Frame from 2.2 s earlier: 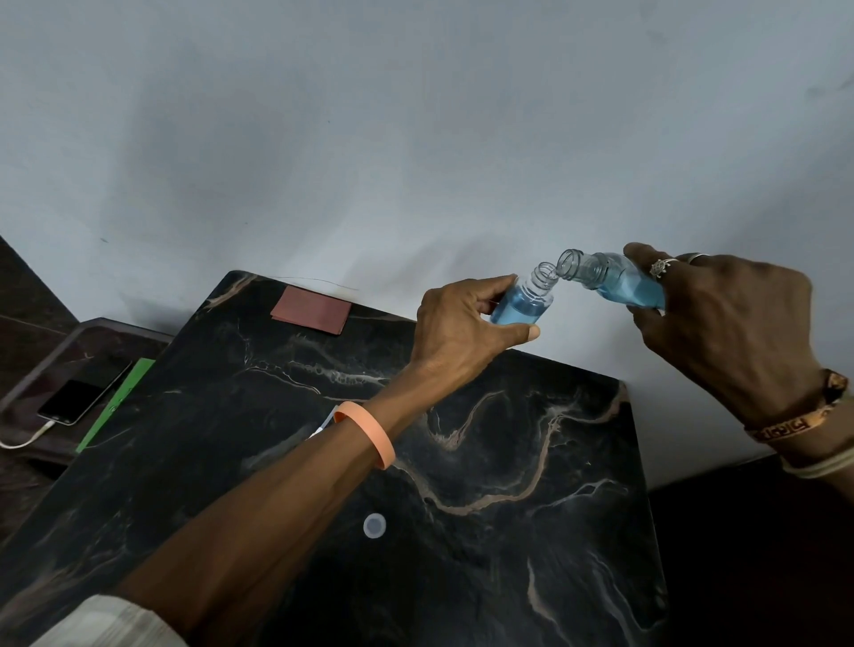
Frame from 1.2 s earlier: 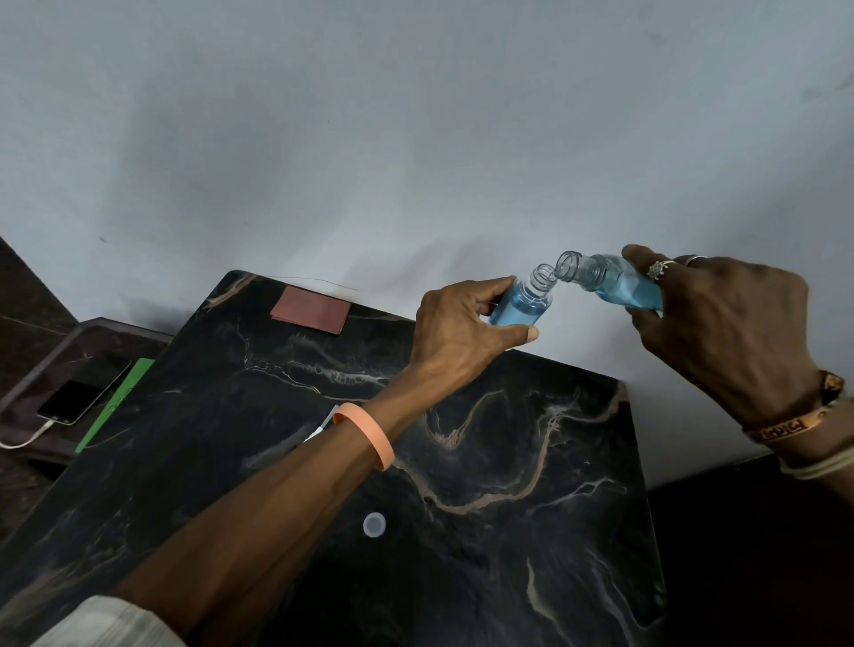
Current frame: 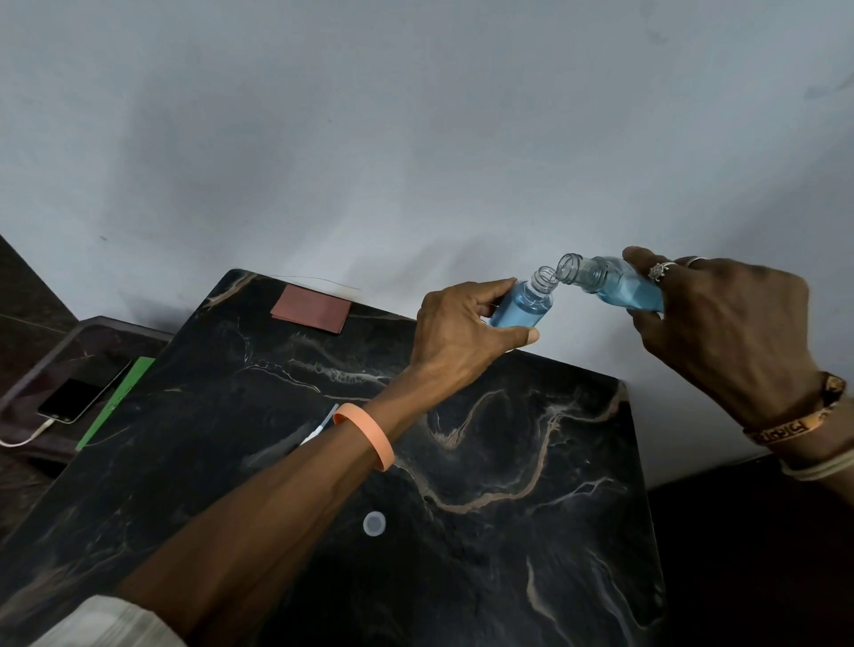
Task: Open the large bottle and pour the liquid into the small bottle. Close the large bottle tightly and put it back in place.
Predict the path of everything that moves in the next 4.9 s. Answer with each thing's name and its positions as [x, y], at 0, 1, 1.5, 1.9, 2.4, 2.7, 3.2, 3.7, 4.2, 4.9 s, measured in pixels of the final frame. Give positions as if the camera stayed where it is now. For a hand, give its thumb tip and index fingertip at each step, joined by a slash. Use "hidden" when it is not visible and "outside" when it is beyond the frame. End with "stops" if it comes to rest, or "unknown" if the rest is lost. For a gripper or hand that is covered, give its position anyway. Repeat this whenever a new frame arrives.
large Listerine mouthwash bottle: [631, 287] [558, 413] [545, 504] [545, 501] [545, 501] [545, 501] [545, 501] [545, 501] [563, 493] [553, 500]
small clear bottle: [523, 306] [498, 370] [475, 455] [468, 458] [437, 460] [382, 443] [352, 450] stops
translucent white bottle cap: [375, 523] [375, 523] [375, 523] [375, 523] [375, 523] [375, 523] [375, 520] [492, 486] [595, 487] [589, 489]
left hand: [536, 330]/[517, 278] [509, 399]/[495, 353] [482, 482]/[472, 444] [476, 485]/[464, 445] [451, 483]/[434, 445] [394, 467]/[381, 430] [357, 481]/[347, 429] [453, 510]/[448, 468] [592, 522]/[569, 470] [583, 508]/[583, 478]
right hand: [651, 303]/[644, 250] [542, 418]/[560, 394] [530, 506]/[554, 488] [535, 506]/[598, 485] [430, 481]/[449, 447] [414, 490]/[412, 463] [364, 533]/[373, 491] [485, 490]/[493, 459] [584, 489]/[581, 456] [571, 488]/[562, 468]

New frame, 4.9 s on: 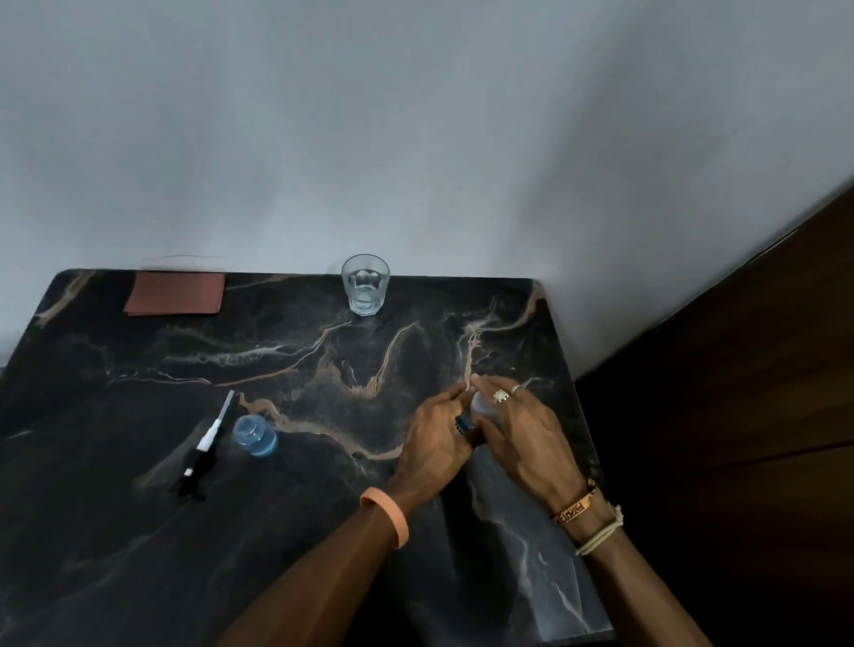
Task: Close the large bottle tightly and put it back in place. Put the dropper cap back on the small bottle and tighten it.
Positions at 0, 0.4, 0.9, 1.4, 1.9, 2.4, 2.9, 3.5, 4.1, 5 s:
large Listerine mouthwash bottle: [468, 420] [466, 422] [466, 421] [465, 419] [466, 421] [466, 419] [465, 419] [464, 420] [469, 424] [450, 425]
left hand: [496, 420]/[492, 390] [481, 421]/[486, 388] [489, 421]/[493, 390] [485, 420]/[490, 389] [487, 421]/[490, 394] [490, 424]/[493, 391] [489, 424]/[493, 391] [491, 426]/[486, 396] [488, 423]/[487, 390] [297, 416]/[277, 381]
right hand: [476, 405]/[467, 388] [470, 419]/[473, 384] [475, 407]/[469, 380] [474, 410]/[472, 393] [472, 407]/[471, 397] [476, 407]/[470, 405] [475, 401]/[468, 406] [477, 410]/[467, 408] [463, 408]/[465, 396] [365, 408]/[386, 363]

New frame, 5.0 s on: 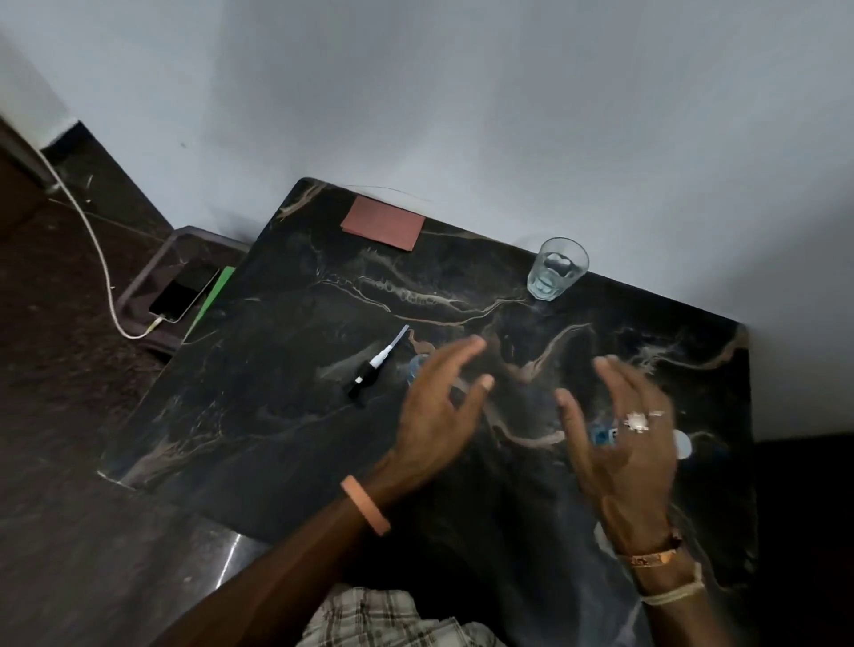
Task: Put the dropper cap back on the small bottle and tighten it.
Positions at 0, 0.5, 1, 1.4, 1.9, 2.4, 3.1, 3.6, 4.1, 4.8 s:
black pump dropper cap with white tube: [368, 372] [351, 378] [331, 351] [420, 256] [439, 291] [431, 317] [429, 355] [421, 357] [425, 357] [428, 355]
left hand: [487, 377]/[480, 339] [361, 389]/[358, 374] [341, 354]/[339, 344] [428, 237]/[425, 241] [457, 272]/[443, 273] [447, 306]/[441, 302] [432, 367]/[427, 348] [430, 372]/[427, 352] [437, 372]/[436, 356] [441, 368]/[439, 328]
right hand: [563, 398]/[602, 363] [367, 416]/[351, 361] [357, 362]/[343, 330] [413, 273]/[417, 247] [426, 308]/[435, 284] [426, 329]/[431, 312] [413, 377]/[423, 361] [421, 375]/[418, 361] [425, 382]/[420, 379] [425, 374]/[421, 376]

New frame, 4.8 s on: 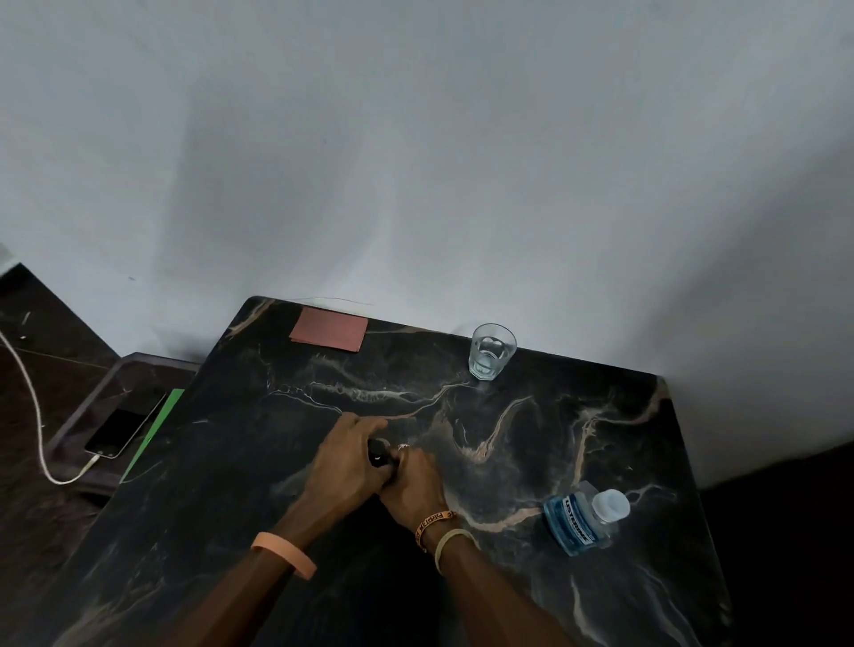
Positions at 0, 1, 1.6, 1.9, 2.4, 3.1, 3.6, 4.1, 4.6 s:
left hand: [394, 464]/[387, 424] [395, 466]/[384, 421] [394, 467]/[383, 420] [395, 464]/[382, 419] [393, 476]/[386, 422] [384, 473]/[387, 430] [389, 465]/[385, 427] [386, 466]/[385, 426] [384, 419]/[383, 375]
right hand: [379, 473]/[375, 475] [379, 474]/[371, 467] [384, 475]/[376, 469] [381, 477]/[371, 467] [377, 479]/[373, 466] [376, 482]/[375, 471] [373, 482]/[377, 462] [370, 483]/[373, 463] [428, 444]/[445, 395]

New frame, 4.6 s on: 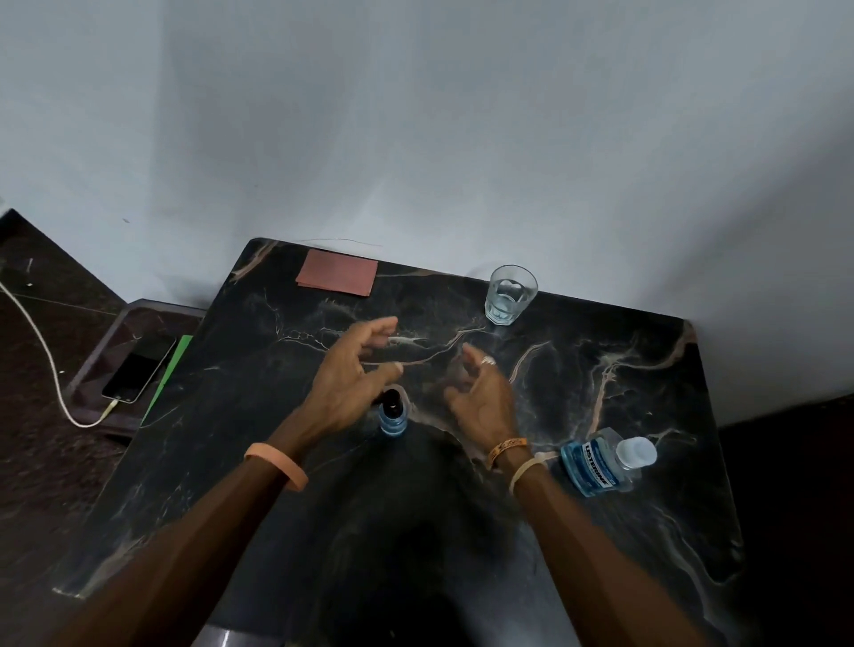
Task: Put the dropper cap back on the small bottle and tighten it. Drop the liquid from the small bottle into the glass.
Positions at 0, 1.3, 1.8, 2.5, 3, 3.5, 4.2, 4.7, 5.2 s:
small clear bottle: [392, 418] [392, 418] [392, 418] [393, 421] [515, 458] [518, 471] [519, 469] [521, 472] [530, 473]
black pump dropper cap with white tube: [391, 402] [391, 402] [391, 402] [387, 408] [531, 433] [517, 441] [515, 441] [518, 442] [533, 438]
clear drinking glass: [508, 295] [504, 380] [479, 422] stops
left hand: [400, 367]/[398, 320] [482, 419]/[495, 371] [448, 473]/[447, 416] [393, 424]/[399, 415] [502, 521]/[495, 433] [421, 414]/[434, 388] [428, 408]/[439, 388] [431, 408]/[442, 392] [430, 434]/[443, 410]
right hand: [446, 391]/[463, 342] [474, 396]/[521, 366] [454, 446]/[499, 400] [384, 430]/[395, 382] [476, 436]/[533, 380] [496, 461]/[516, 398] [494, 459]/[515, 399] [491, 459]/[518, 401] [501, 459]/[557, 404]

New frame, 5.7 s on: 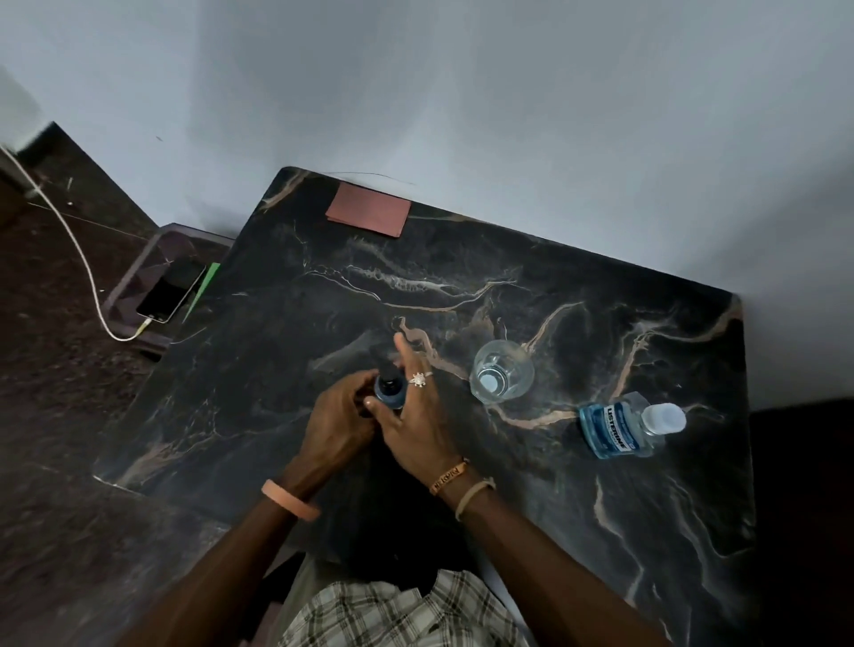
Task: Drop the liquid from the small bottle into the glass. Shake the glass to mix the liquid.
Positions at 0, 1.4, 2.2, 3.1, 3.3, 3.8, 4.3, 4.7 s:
small clear bottle: [390, 394] [358, 396] stops
black pump dropper cap with white tube: [390, 380] [348, 386] stops
clear drinking glass: [502, 372] [501, 373] [505, 319] [514, 220] stops
left hand: [398, 409]/[403, 382] [503, 399]/[492, 352] [490, 336]/[487, 311] [506, 254]/[499, 224] [502, 254]/[498, 223] [470, 234]/[471, 199] [551, 262]/[557, 233] [637, 455]/[634, 372]
right hand: [371, 403]/[396, 333] [483, 405]/[516, 359] [479, 340]/[499, 300] [493, 253]/[529, 225] [494, 249]/[528, 224] [527, 257]/[573, 204] [648, 266]/[649, 229] [689, 383]/[690, 353]

